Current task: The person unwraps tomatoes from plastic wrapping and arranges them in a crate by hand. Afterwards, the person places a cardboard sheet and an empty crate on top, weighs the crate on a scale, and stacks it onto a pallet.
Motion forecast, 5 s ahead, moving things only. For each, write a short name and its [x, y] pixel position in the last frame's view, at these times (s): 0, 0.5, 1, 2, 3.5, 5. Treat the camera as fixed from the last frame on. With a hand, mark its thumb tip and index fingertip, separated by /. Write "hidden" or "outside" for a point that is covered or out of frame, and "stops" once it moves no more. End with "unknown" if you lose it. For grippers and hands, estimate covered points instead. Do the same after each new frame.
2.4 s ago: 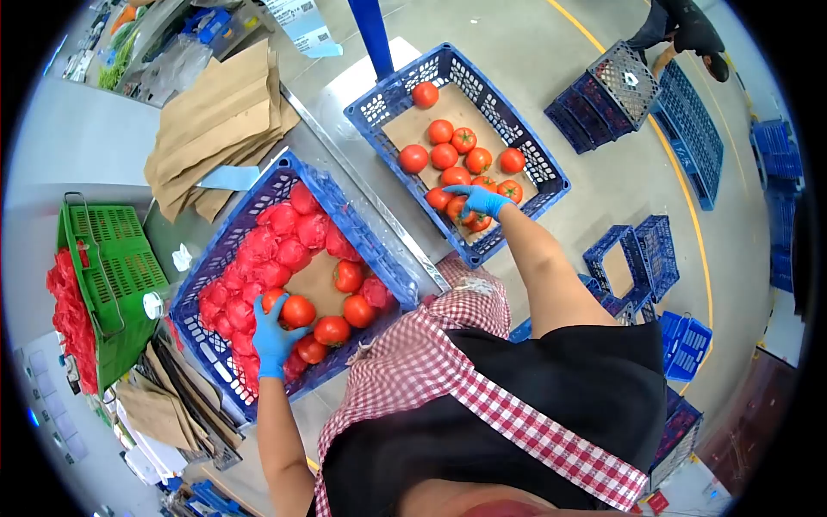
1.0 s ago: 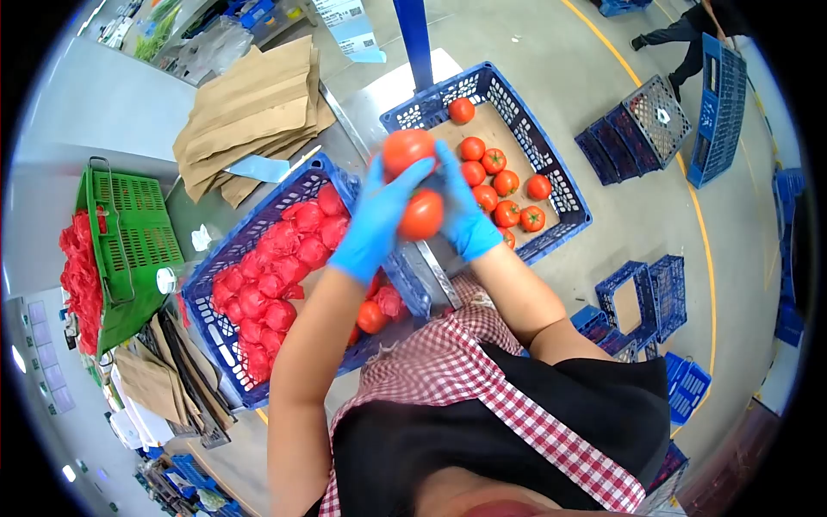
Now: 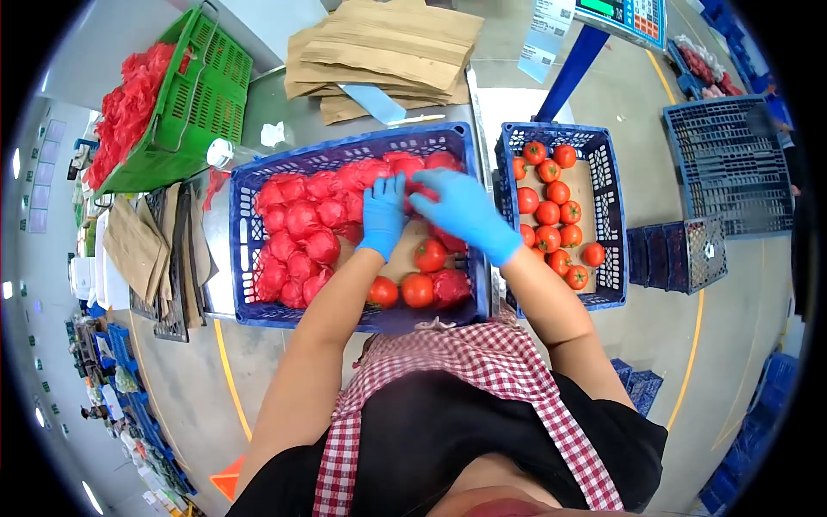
bunch of red plastic wrappers: hidden [356, 229] [357, 243] [363, 219] [314, 201] [244, 258]
left hand: [405, 211]/[400, 173] [382, 242]/[387, 241] [373, 240]/[365, 217] [372, 238]/[379, 205] [307, 169]/[308, 166] [225, 234]/[251, 210]
right hand: [425, 193]/[427, 179] [407, 219]/[404, 211] [401, 170]/[408, 152] [419, 175]/[417, 169] [430, 272]/[434, 269] [240, 225]/[242, 219]

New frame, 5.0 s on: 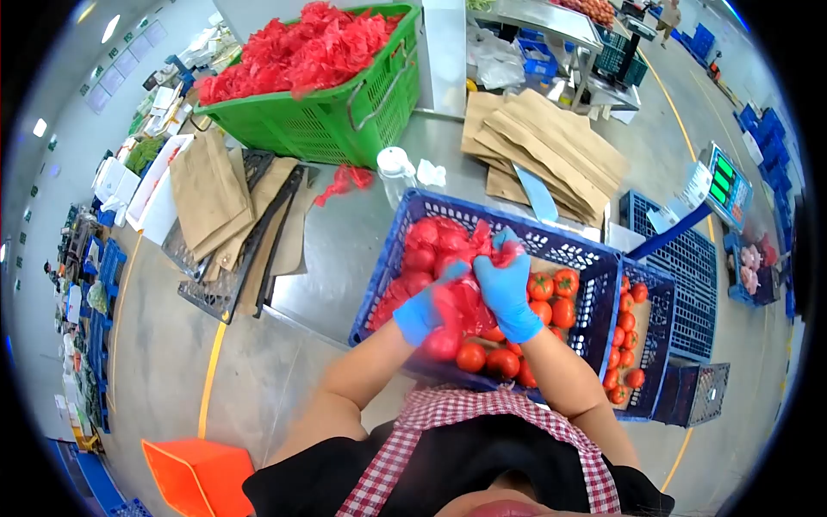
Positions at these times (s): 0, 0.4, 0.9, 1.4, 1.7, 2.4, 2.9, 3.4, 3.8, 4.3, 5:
bunch of red plastic wrappers: [468, 291] [322, 27] hidden hidden hidden hidden hidden hidden hidden hidden hidden
red tomato: [493, 321] [493, 321] [493, 321] [493, 321] [493, 321] [493, 321] [493, 321] [493, 321] [500, 298] [492, 292] [481, 282]
red tomato: [517, 336] [517, 336] [517, 336] [517, 336] [517, 336] [517, 336] [517, 336] [517, 336] [517, 336] [522, 318] [513, 309]
orange-red tomato: [501, 291] [501, 291] [501, 291] [501, 291] [497, 283] [509, 289] [501, 297] [661, 327] [654, 328] [645, 326] [645, 326]
red tomato: [542, 315] [542, 315] [542, 315] [542, 315] [535, 315] [642, 332] hidden hidden hidden hidden hidden
left hand: [470, 259]/[495, 249] [331, 19]/[300, 14] [511, 284]/[521, 248] [502, 336]/[534, 304] [505, 332]/[535, 308] [522, 328]/[546, 309] [546, 316]/[533, 293] [676, 333]/[681, 298] [561, 318]/[560, 283] [531, 338]/[537, 309] [528, 303]/[531, 288]
right hand: [479, 258]/[490, 254] [524, 241]/[522, 218] [555, 330]/[568, 302] [546, 333]/[538, 302] [541, 329]/[536, 303] [656, 318]/[649, 317] [648, 324]/[639, 318] [687, 336]/[675, 313] [667, 349]/[662, 342] [596, 365]/[589, 341] [551, 385]/[532, 364]

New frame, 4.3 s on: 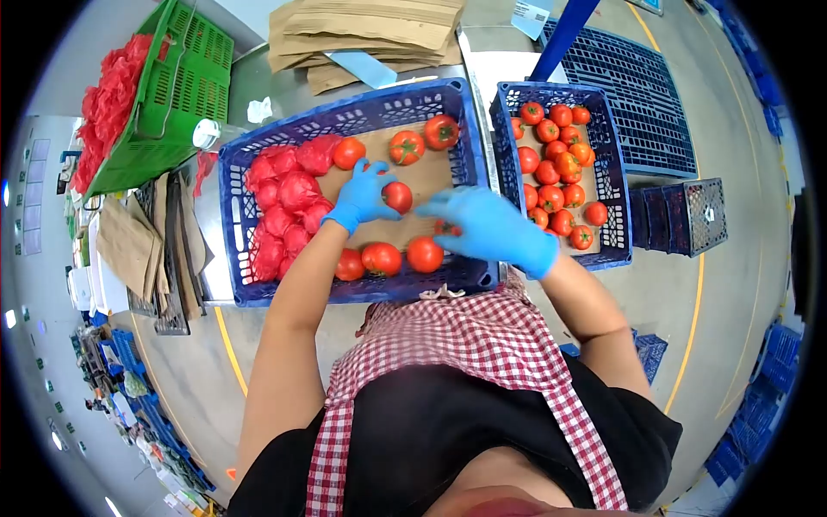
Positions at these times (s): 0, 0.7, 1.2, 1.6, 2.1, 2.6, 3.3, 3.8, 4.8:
red tomato: [349, 265] [349, 265] [349, 265] [349, 265] hidden hidden [357, 251] [475, 172] hidden
red tomato: [381, 258] [381, 258] [581, 140] hidden hidden hidden hidden hidden hidden
red tomato: [424, 253] [417, 258] [573, 183] hidden hidden hidden hidden hidden hidden
red tomato: [350, 187] [324, 188] [300, 210] [419, 156] [587, 246] hidden hidden hidden hidden
red tomato: [397, 198] [354, 202] [352, 213] [483, 163] [592, 217] hidden hidden hidden hidden
red tomato: [406, 147] [406, 147] [406, 147] [406, 147] [406, 147] [406, 147] [406, 147] [400, 156] [389, 174]
red tomato: hidden hidden [393, 190] [393, 190] [393, 190] [393, 190] [364, 192] [528, 155] hidden
left hand: [398, 221]/[395, 186] [321, 202]/[348, 175] [315, 219]/[343, 178] [508, 170]/[498, 131] [539, 197]/[549, 163] [380, 245]/[360, 197] [359, 250]/[361, 240] [477, 191]/[463, 127] [402, 156]/[394, 151]
right hand: [450, 237]/[429, 209] [443, 264]/[411, 249] [581, 166]/[568, 139] [602, 197]/[609, 192] [620, 229]/[611, 208] [591, 216]/[590, 209] [371, 203]/[352, 185] [576, 163]/[522, 128] [468, 117]/[466, 100]

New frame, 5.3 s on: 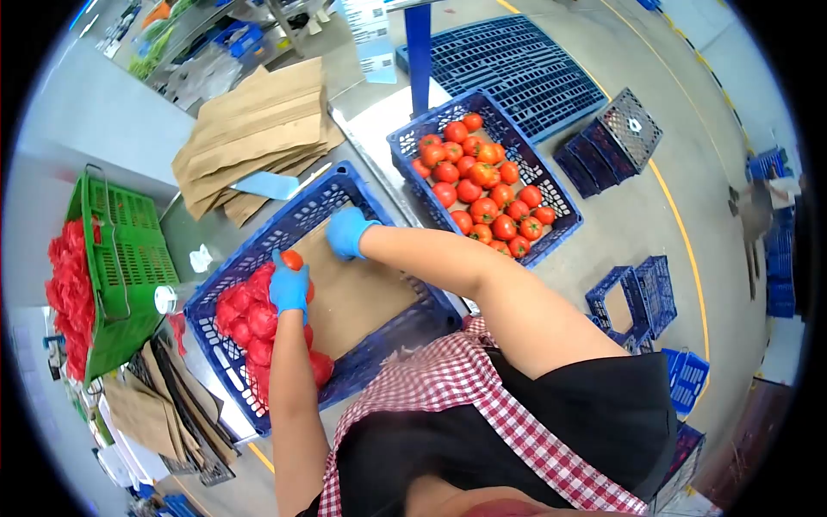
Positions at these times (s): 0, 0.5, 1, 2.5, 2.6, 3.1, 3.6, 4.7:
bunch of red plastic wrappers: hidden hidden hidden [268, 316] [274, 310] [242, 327] [251, 321] [239, 317]
red tomato: [335, 250] [341, 226] [498, 134] hidden hidden hidden hidden hidden
red tomato: [379, 197] [417, 176] hidden hidden hidden hidden hidden hidden
red tomato: [291, 261] [342, 272] [484, 150] hidden hidden hidden hidden hidden
left hand: [304, 272]/[274, 250] [334, 237]/[342, 222] [388, 211]/[368, 189] [282, 325]/[252, 309] [283, 315]/[262, 302] [256, 321]/[235, 315] [266, 324]/[246, 313] [243, 309]/[228, 299]
right hand: [346, 243]/[339, 230] [443, 162]/[403, 167] [516, 131]/[486, 125] [278, 301]/[274, 292] [293, 299]/[290, 292] [242, 290]/[239, 278] [267, 314]/[264, 303] [298, 365]/[302, 356]

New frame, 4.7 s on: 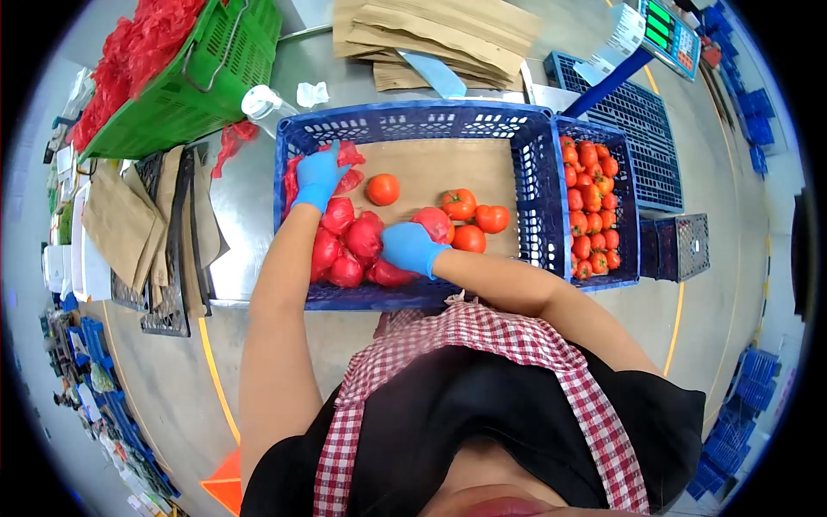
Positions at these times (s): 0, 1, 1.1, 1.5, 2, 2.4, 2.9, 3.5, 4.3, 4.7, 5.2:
bunch of red plastic wrappers: [333, 168] [350, 224] [362, 217] [398, 183] [350, 176] [369, 157] [315, 131] hidden hidden hidden hidden
red tomato: hidden hidden hidden hidden [433, 229] [433, 229] [433, 229] [433, 229] [435, 215] [444, 207] [618, 176]
red tomato: hidden [387, 178] [387, 178] [387, 178] [387, 178] [387, 178] [387, 178] [387, 178] [374, 172] [371, 165] [434, 150]
left hand: [346, 163]/[334, 143] [356, 215]/[362, 204] [355, 198]/[358, 188] [374, 158]/[395, 139] [345, 161]/[360, 141] [405, 180]/[373, 113] [301, 106]/[328, 92] [383, 133]/[370, 96] [387, 190]/[365, 153] [388, 181]/[363, 153] [369, 176]/[358, 169]
right hand: [383, 254]/[390, 248] [388, 270]/[386, 264] [400, 257]/[395, 253] [398, 201]/[378, 172] [363, 186]/[351, 148] [387, 158]/[368, 147] [336, 157]/[325, 79] [493, 200]/[497, 157] [440, 243]/[436, 197] [448, 224]/[446, 191] [629, 187]/[607, 176]

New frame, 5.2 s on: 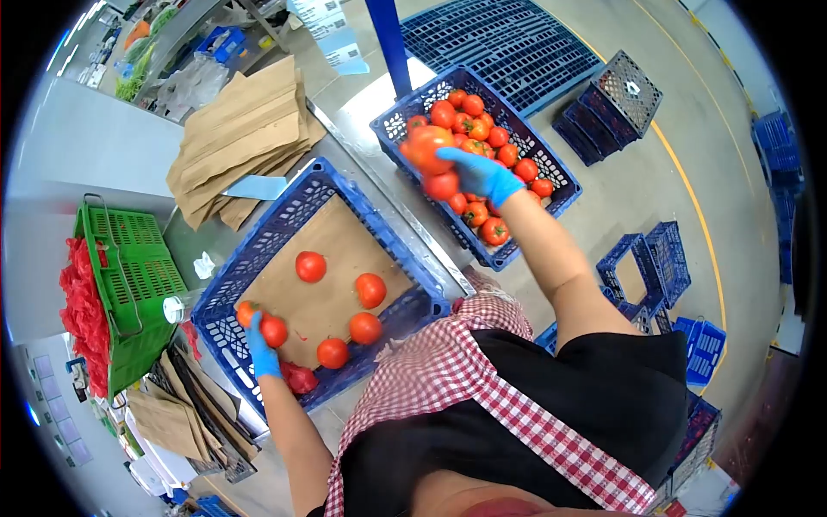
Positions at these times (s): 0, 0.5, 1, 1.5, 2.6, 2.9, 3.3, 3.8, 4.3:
large blue plastic crate: [318, 287] [318, 287] [318, 287] [318, 287] [306, 301] [303, 307] [296, 307] [292, 311] [284, 317]
red tomato: [248, 314] [247, 257] [511, 217] hidden hidden hidden hidden hidden hidden
red tomato: [271, 275] [287, 233] [486, 186] hidden hidden hidden hidden hidden hidden
red tomato: [271, 331] [287, 282] [509, 175] hidden hidden hidden hidden hidden hidden
left hand: [258, 315]/[256, 309] [250, 275]/[268, 238] [511, 202]/[485, 176] [352, 250]/[344, 233] [245, 405]/[238, 401] [228, 416]/[219, 417] [219, 431]/[217, 437] [207, 441]/[207, 444] [183, 435]/[186, 431]
right hand: [441, 153]/[422, 155] [500, 205]/[500, 182] [529, 177]/[495, 176] [548, 180]/[533, 178] [361, 239]/[357, 235] [308, 248]/[304, 243] [313, 290]/[311, 286] [317, 308]/[316, 302] [306, 313]/[309, 308]

